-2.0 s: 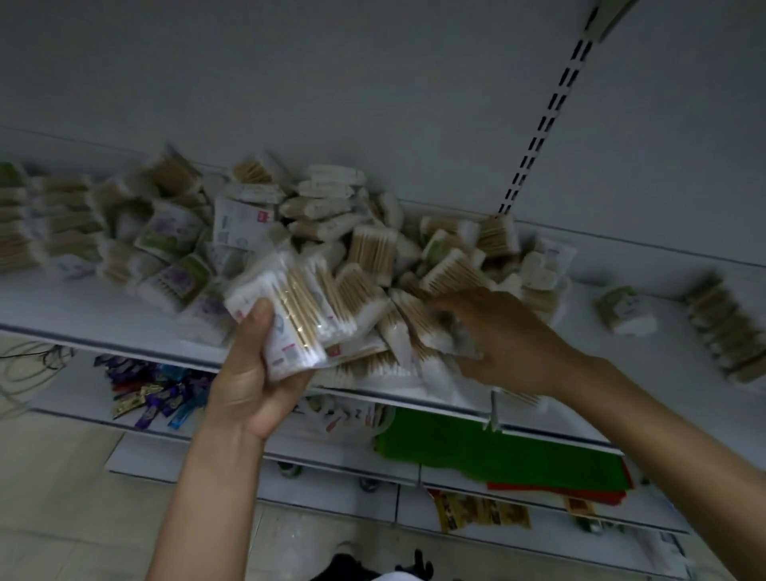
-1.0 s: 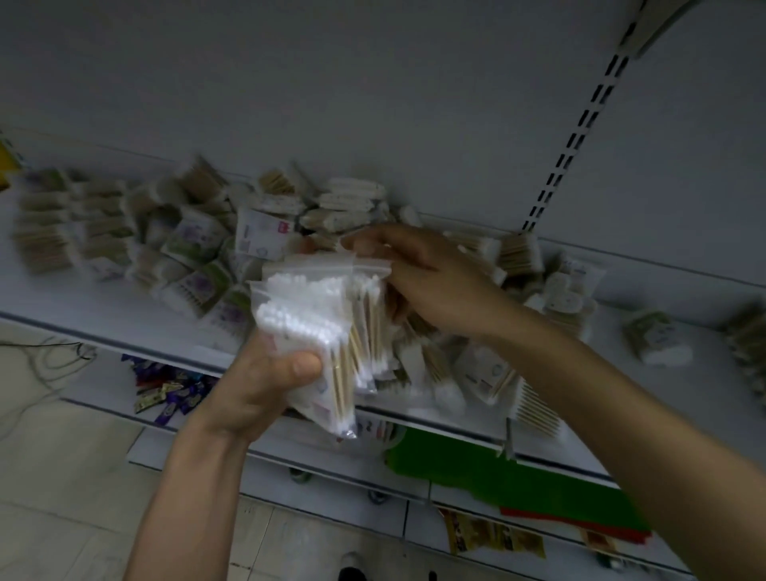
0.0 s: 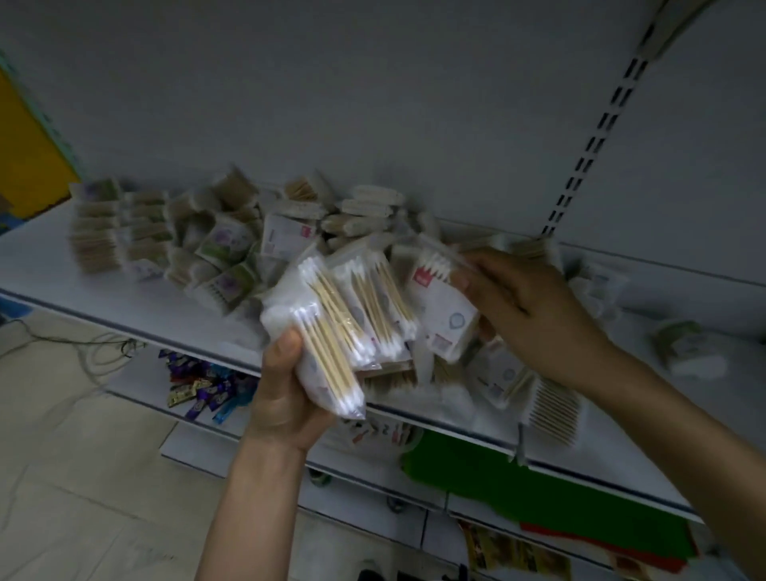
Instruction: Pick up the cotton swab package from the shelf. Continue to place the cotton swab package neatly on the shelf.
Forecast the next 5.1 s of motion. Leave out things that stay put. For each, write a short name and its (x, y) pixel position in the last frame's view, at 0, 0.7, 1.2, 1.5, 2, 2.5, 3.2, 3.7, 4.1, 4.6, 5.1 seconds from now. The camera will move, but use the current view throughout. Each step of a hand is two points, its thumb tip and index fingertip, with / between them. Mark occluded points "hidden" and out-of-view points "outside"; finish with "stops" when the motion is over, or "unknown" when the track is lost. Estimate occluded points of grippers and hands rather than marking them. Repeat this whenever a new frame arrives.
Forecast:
bunch of cotton swab packs: (335, 329) outside outside outside outside outside outside outside outside outside (749, 429)
cotton swab pack with red logo: (440, 300) outside outside outside outside outside outside hidden hidden hidden hidden
left hand: (306, 313)/(343, 276) outside outside outside outside outside outside outside outside outside (761, 416)/(763, 402)
right hand: (457, 271)/(440, 274) outside outside outside outside outside outside outside outside outside outside

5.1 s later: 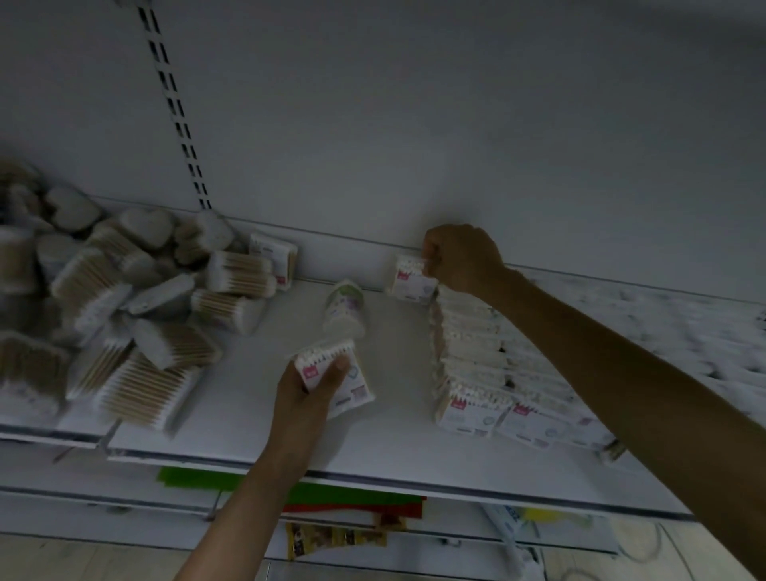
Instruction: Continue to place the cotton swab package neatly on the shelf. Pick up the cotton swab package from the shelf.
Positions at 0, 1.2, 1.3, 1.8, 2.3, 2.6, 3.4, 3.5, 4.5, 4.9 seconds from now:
bunch of cotton swab packs: (334, 377) (408, 299) (408, 300) (412, 303) hidden hidden hidden hidden hidden hidden
left hand: (343, 364)/(345, 350) (360, 379)/(350, 364) (356, 380)/(339, 353) (363, 380)/(341, 345) (116, 414)/(76, 341) outside outside outside outside outside
right hand: (427, 266)/(428, 260) (428, 279)/(429, 281) (426, 281)/(426, 273) (414, 320)/(430, 276) (236, 389)/(271, 305) outside outside outside outside outside

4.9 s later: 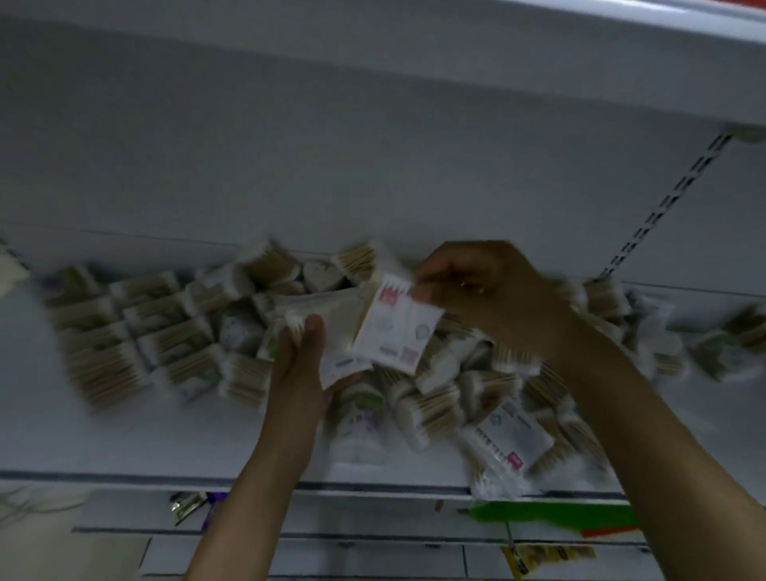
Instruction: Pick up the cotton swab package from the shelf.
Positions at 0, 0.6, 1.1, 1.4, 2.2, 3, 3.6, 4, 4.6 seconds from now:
bunch of cotton swab packs: (326, 335) (134, 375) (149, 311) (216, 297) (220, 293) (193, 321) (214, 345) (170, 335) (183, 342)
cotton swab pack with red logo: (396, 323) (139, 381) (164, 320) hidden hidden hidden hidden hidden hidden
cotton swab pack with red logo: hidden (244, 259) (296, 275) (237, 308) hidden hidden hidden hidden hidden
cotton swab pack with red logo: hidden hidden hidden (341, 280) (341, 280) (332, 270) (235, 333) (218, 311) (234, 324)
cotton swab pack with red logo: hidden hidden hidden (295, 251) (295, 251) (295, 251) (295, 251) (363, 270) (265, 328)
left hand: (314, 305)/(328, 311) (128, 375)/(146, 340) (162, 306)/(137, 282) (243, 303)/(208, 270) (230, 276)/(270, 265) (182, 293)/(219, 269) (199, 324)/(249, 313) (137, 323)/(212, 302) (129, 327)/(221, 317)
right hand: (414, 291)/(412, 288) (254, 256)/(244, 226) (295, 267)/(316, 266) (240, 298)/(250, 296) (226, 245)/(235, 252) (370, 246)/(371, 259) (238, 256)/(242, 302) (369, 265)/(377, 242) (284, 292)/(264, 297)

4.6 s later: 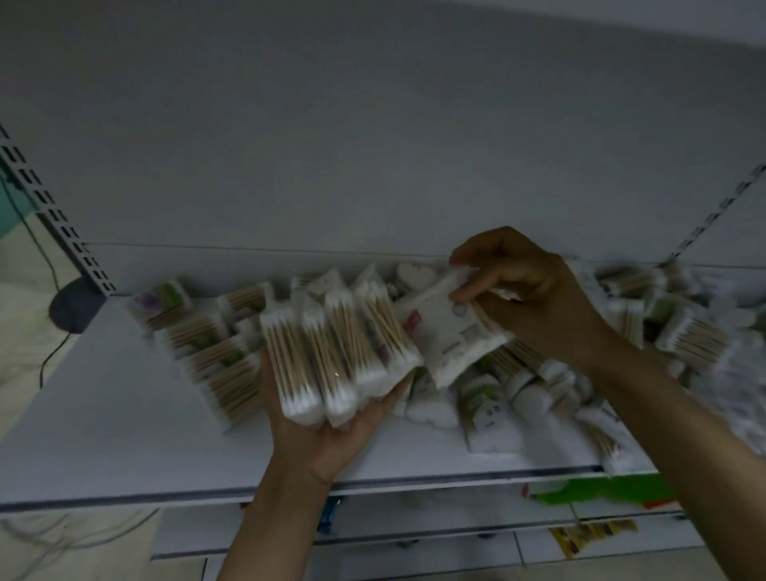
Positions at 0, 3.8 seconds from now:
bunch of cotton swab packs: (335, 347) outside
cotton swab pack with red logo: (449, 326) outside
left hand: (302, 335)/(353, 322) outside
right hand: (467, 290)/(451, 296) outside

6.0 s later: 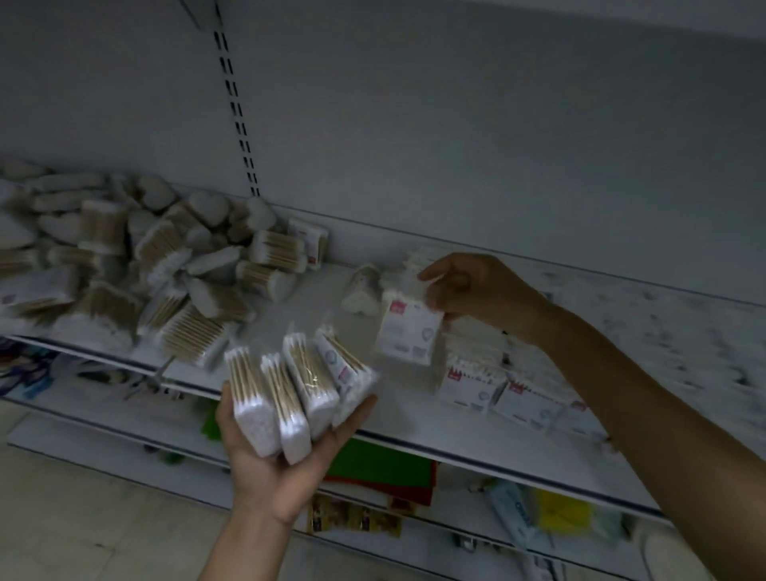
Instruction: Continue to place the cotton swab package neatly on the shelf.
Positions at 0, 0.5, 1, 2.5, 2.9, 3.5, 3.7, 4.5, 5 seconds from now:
bunch of cotton swab packs: (297, 389) (294, 372) (317, 354) (321, 347) (302, 331) (324, 374) (342, 387) (408, 364) (420, 352)
cotton swab pack with red logo: (409, 326) (416, 304) (409, 268) hidden hidden hidden hidden hidden hidden
cotton swab pack with red logo: (347, 365) (339, 346) (381, 336) (405, 290) hidden hidden hidden hidden hidden
cotton swab pack with red logo: (311, 377) (312, 357) (344, 359) (378, 351) (404, 318) (408, 318) (410, 318) hidden hidden
cotton swab pack with red logo: hidden hidden hidden hidden (335, 340) (375, 370) (404, 377) (420, 334) (420, 334)
left hand: (261, 375)/(330, 354) (243, 349)/(302, 327) (274, 324)/(332, 313) (304, 307)/(352, 306) (291, 313)/(320, 302) (339, 374)/(359, 344) (360, 383)/(370, 358) (407, 378)/(384, 362) (436, 362)/(425, 302)
right hand: (429, 305)/(420, 286) (429, 283)/(431, 282) (378, 322)/(377, 306) (386, 340)/(381, 319) (417, 312)/(413, 297) (378, 342)/(375, 311) (416, 361)/(412, 349) (458, 380)/(457, 364) (439, 382)/(469, 344)

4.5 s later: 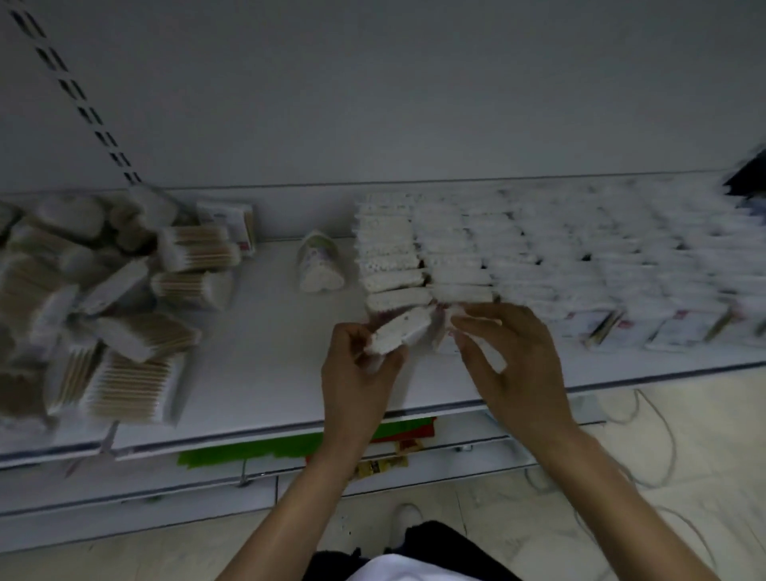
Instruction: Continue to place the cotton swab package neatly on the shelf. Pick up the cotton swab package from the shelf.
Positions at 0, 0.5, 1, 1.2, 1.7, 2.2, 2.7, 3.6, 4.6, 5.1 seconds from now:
bunch of cotton swab packs: (400, 331) (408, 315) (405, 317) (406, 316) (402, 324) (407, 328) (411, 332) stops
cotton swab pack with red logo: (134, 387) (134, 387) (134, 387) (134, 387) (134, 387) (134, 387) (134, 387) (96, 429) (26, 467) outside
cotton swab pack with red logo: (144, 335) (144, 335) (144, 335) (144, 335) (144, 335) (144, 335) (144, 335) (144, 335) (178, 350) outside
left hand: (404, 346)/(377, 340) (431, 321)/(397, 260) (426, 326)/(374, 251) (424, 327)/(391, 274) (424, 323)/(378, 268) (365, 341)/(304, 280) (214, 480)/(92, 434) (60, 508)/(67, 426) (16, 449)/(75, 409) outside
right hand: (463, 335)/(453, 317) (439, 340)/(457, 292) (455, 334)/(464, 289) (469, 331)/(469, 290) (461, 332)/(465, 287) (377, 323)/(372, 261) (198, 419)/(180, 336) (129, 427)/(108, 446) (178, 328)/(158, 326) outside

